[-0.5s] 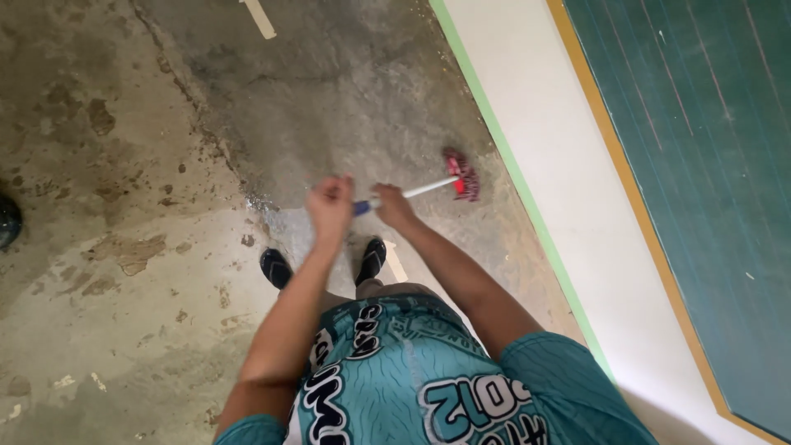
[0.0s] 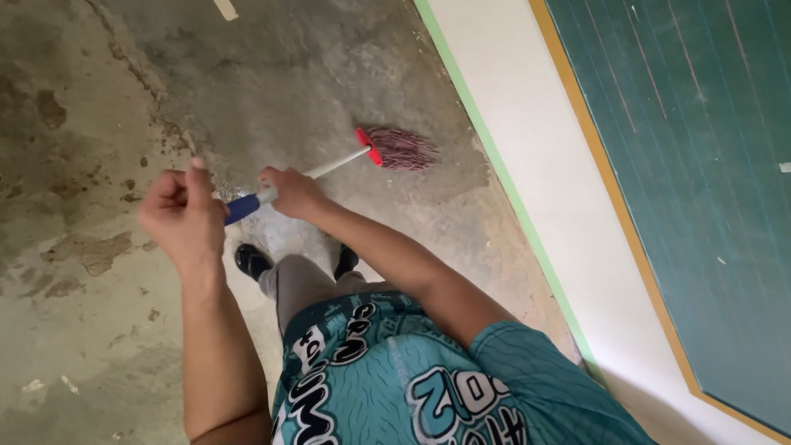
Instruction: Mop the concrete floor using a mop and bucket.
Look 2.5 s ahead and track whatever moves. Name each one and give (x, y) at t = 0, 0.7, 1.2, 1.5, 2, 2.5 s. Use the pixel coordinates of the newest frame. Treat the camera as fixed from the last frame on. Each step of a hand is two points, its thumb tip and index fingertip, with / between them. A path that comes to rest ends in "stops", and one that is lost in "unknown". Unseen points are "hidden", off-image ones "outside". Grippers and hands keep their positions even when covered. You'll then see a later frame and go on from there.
string mop with red head and white and blue handle: (331, 167) (408, 166) (377, 157) (481, 179) (488, 94) (530, 148)
left hand: (205, 160)/(216, 188) (330, 166)/(330, 180) (273, 108)/(276, 138) (424, 149)/(421, 168) (456, 99)/(453, 124) (517, 97)/(507, 118)
right hand: (282, 199)/(267, 178) (356, 178)/(357, 171) (332, 176)/(326, 164) (431, 192)/(427, 175) (424, 120)/(427, 104) (468, 144)/(470, 139)

